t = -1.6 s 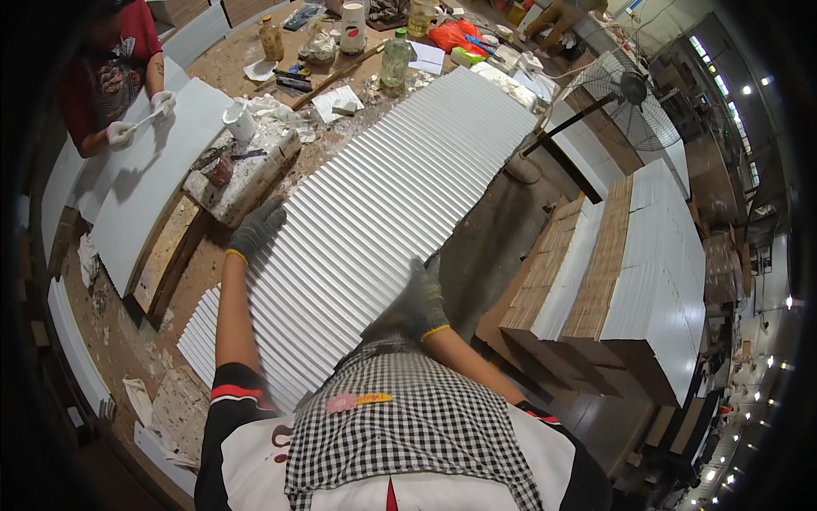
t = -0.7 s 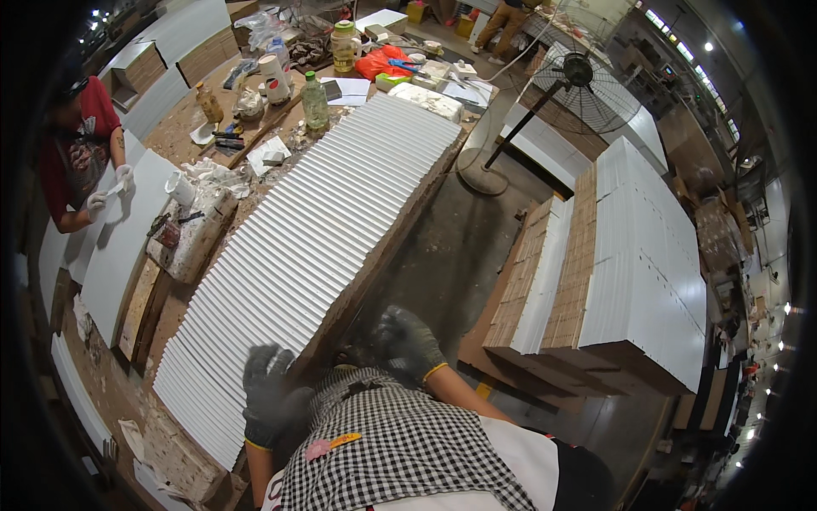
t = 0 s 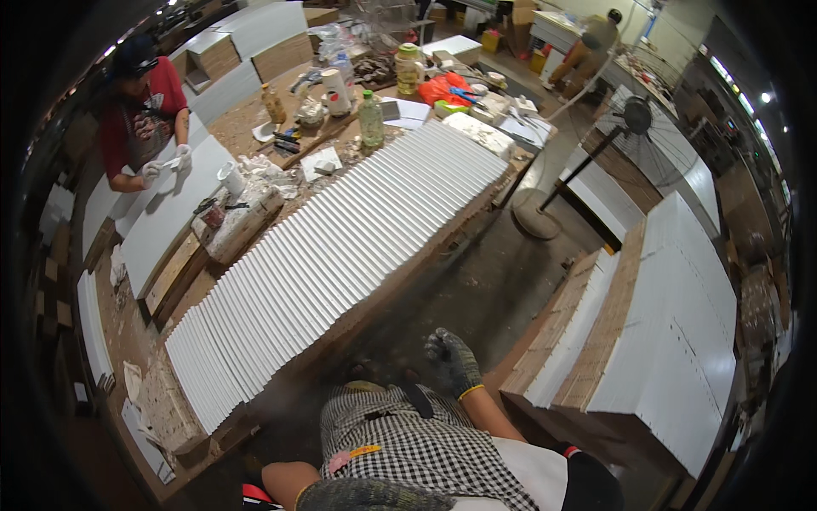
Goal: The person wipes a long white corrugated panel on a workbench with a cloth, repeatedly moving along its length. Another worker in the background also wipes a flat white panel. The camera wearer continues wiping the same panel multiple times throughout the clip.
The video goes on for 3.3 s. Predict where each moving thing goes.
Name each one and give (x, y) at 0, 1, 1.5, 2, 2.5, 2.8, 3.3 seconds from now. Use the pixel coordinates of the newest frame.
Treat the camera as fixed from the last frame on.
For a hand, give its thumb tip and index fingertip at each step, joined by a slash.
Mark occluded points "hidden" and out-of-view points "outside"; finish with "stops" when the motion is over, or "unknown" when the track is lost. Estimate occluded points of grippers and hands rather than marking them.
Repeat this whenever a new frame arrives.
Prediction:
wide putty scraper: (324, 170) (324, 170) (324, 170) (324, 170) (324, 170) (323, 169) (281, 167)
left hand: (347, 438)/(348, 399) (243, 388)/(255, 353) (252, 272)/(267, 249) (279, 184)/(289, 179) (249, 232)/(261, 225) (236, 297)/(255, 277) (260, 307)/(254, 301)
right hand: (442, 337)/(438, 331) (418, 251)/(410, 250) (324, 193)/(314, 192) (322, 173)/(323, 173) (325, 170)/(338, 166) (319, 173)/(339, 167) (302, 176)/(297, 176)

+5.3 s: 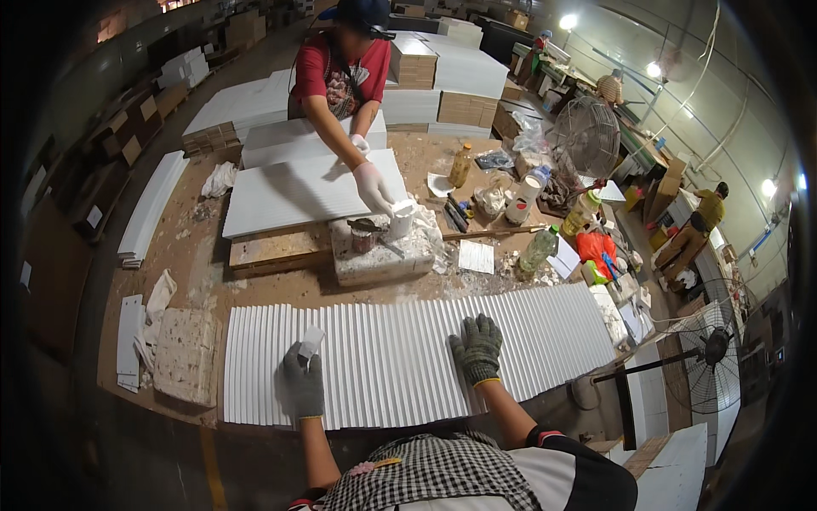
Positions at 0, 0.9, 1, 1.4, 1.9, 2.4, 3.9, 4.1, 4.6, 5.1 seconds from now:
wide putty scraper: (310, 344) (308, 343) (308, 344) (309, 342) (310, 343) (310, 343) (368, 288) (378, 283) (386, 274) (393, 252)
narrow putty knife: (397, 207) (398, 205) (398, 204) (397, 207) (404, 204) (410, 202) (435, 250) (402, 273) (412, 260) (419, 244)
left hand: (314, 359)/(298, 346) (307, 361)/(291, 347) (308, 360)/(293, 347) (308, 360)/(292, 348) (311, 360)/(293, 346) (312, 360)/(294, 346) (370, 303)/(354, 291) (381, 296)/(363, 285) (387, 292)/(368, 280) (393, 266)/(381, 254)
right hand: (454, 339)/(469, 322) (391, 216)/(389, 214) (397, 197)/(394, 196) (402, 202)/(401, 203) (405, 197)/(406, 197) (421, 195)/(420, 192) (436, 249)/(431, 252) (423, 270)/(419, 272) (433, 258)/(430, 262) (444, 258)/(440, 255)

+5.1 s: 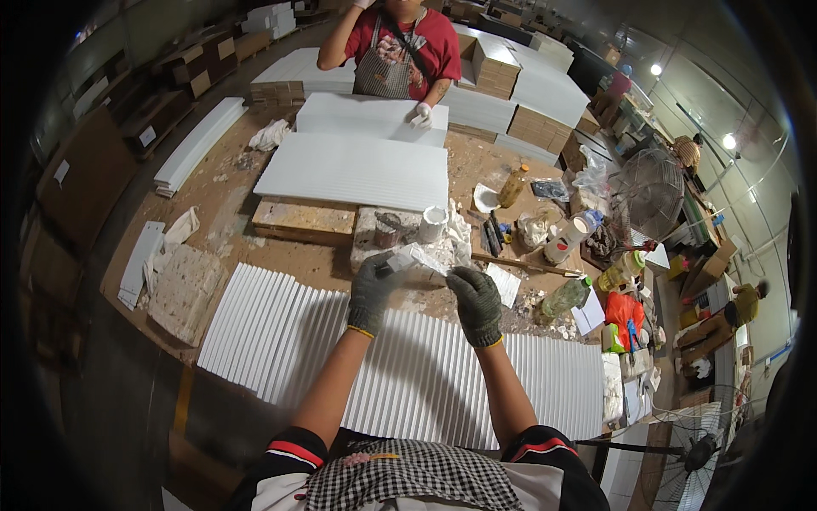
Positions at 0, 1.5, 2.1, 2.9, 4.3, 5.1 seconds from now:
wide putty scraper: (400, 261) (345, 287) (316, 345) (413, 357) (517, 304) (507, 276)
narrow putty knife: (430, 261) (492, 211) (443, 214) stops
left hand: (404, 272)/(396, 256) (348, 303)/(333, 287) (319, 359)/(308, 350) (414, 375)/(400, 350) (415, 347)/(408, 326) (421, 347)/(409, 325)
right hand: (456, 281)/(452, 277) (480, 221)/(478, 227) (454, 208)/(452, 213) (423, 377)/(408, 364) (513, 306)/(510, 303) (508, 289)/(512, 286)

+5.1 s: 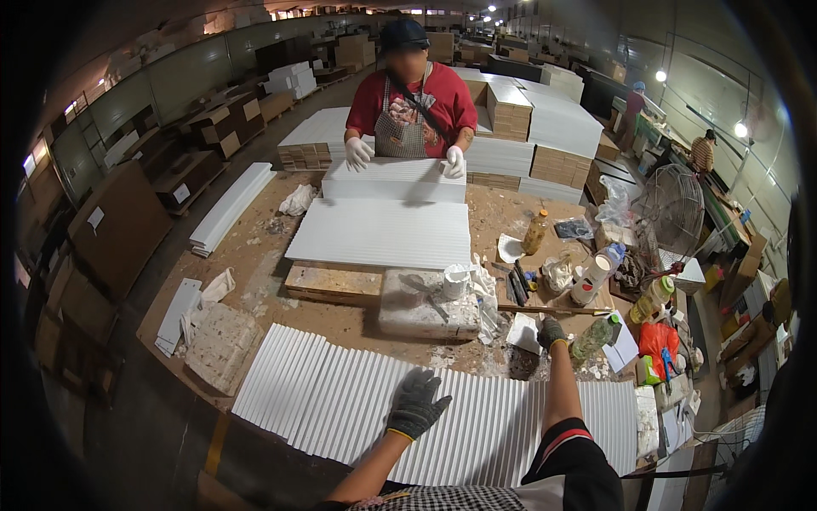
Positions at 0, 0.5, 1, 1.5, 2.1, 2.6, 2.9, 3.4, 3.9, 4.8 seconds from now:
wide putty scraper: (537, 322) (545, 358) (526, 399) (532, 401) (533, 401) (598, 437) (633, 501) (624, 487) (626, 485) (630, 482)
left hand: (447, 399)/(436, 379) (451, 400)/(443, 375) (447, 398)/(441, 375) (449, 396)/(443, 374) (448, 396)/(442, 374) (434, 390)/(432, 371) (429, 388)/(430, 370) (435, 394)/(434, 378) (444, 395)/(440, 377) (446, 395)/(440, 381)
right hand: (539, 335)/(543, 331) (560, 357)/(546, 358) (528, 409)/(532, 398) (536, 408)/(537, 399) (541, 409)/(538, 397) (606, 445)/(599, 437) (630, 508)/(629, 501) (629, 490)/(624, 488) (637, 482)/(631, 482) (639, 482)/(632, 483)

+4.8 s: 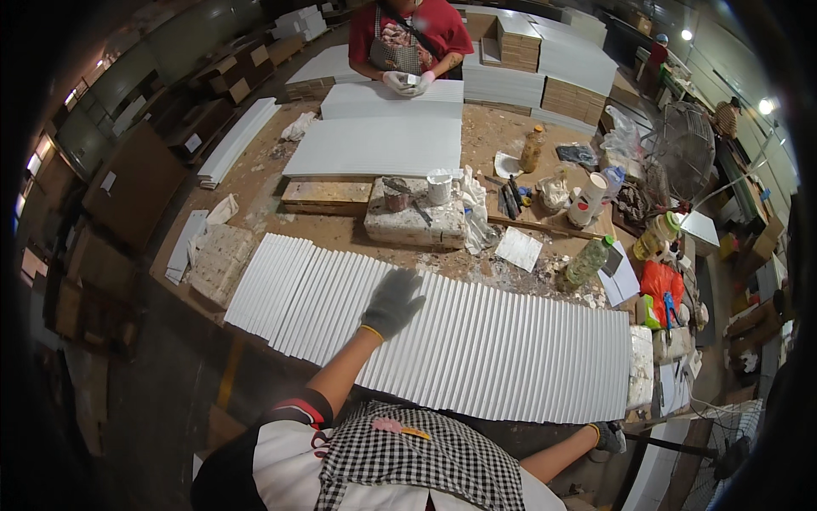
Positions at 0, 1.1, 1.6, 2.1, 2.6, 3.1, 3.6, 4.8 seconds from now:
wide putty scraper: (619, 437) (560, 421) (462, 315) (489, 326) (481, 325) (511, 345) (490, 316) (477, 300)
left hand: (423, 300)/(418, 284) (403, 361)/(399, 336) (290, 347)/(277, 341) (317, 358)/(303, 346) (278, 343)/(277, 341) (316, 268)/(312, 259) (347, 247)/(341, 250) (338, 245)/(340, 240)
right hand: (628, 439)/(621, 439) (560, 426)/(555, 413) (466, 328)/(457, 314) (490, 332)/(483, 327) (485, 328)/(479, 326) (516, 350)/(506, 339) (489, 323)/(485, 323) (470, 307)/(475, 296)

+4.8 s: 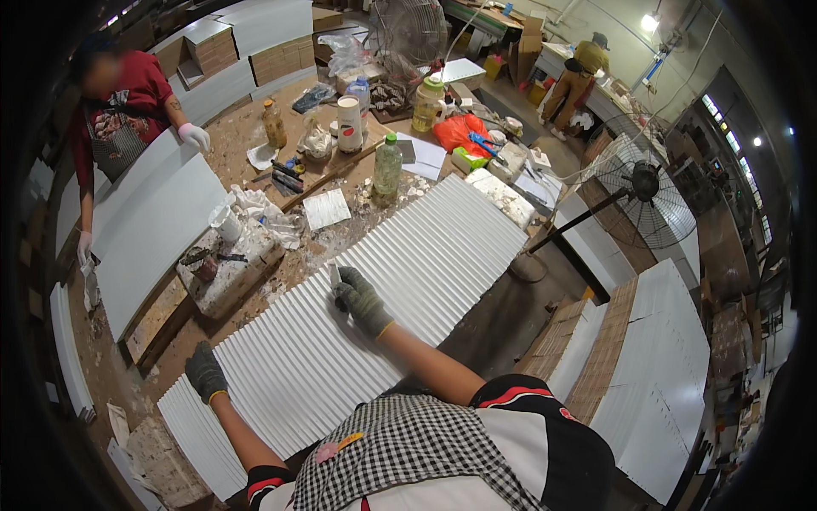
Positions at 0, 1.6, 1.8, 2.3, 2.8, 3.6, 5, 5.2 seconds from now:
wide putty scraper: (336, 277) (515, 303) (509, 298) (492, 319) (467, 342) (459, 354) (516, 276) (525, 278)
left hand: (204, 351)/(202, 346) (197, 345)/(196, 346) (198, 347)/(195, 348) (202, 346)/(202, 346) (207, 346)/(202, 342) (336, 275)/(321, 263) (316, 273)/(307, 269) (312, 274)/(305, 269)
right hand: (337, 287)/(332, 276) (489, 291)/(509, 296) (487, 293)/(506, 301) (480, 306)/(489, 305) (461, 334)/(456, 327) (456, 360)/(453, 345) (507, 284)/(521, 281) (508, 278)/(523, 274)

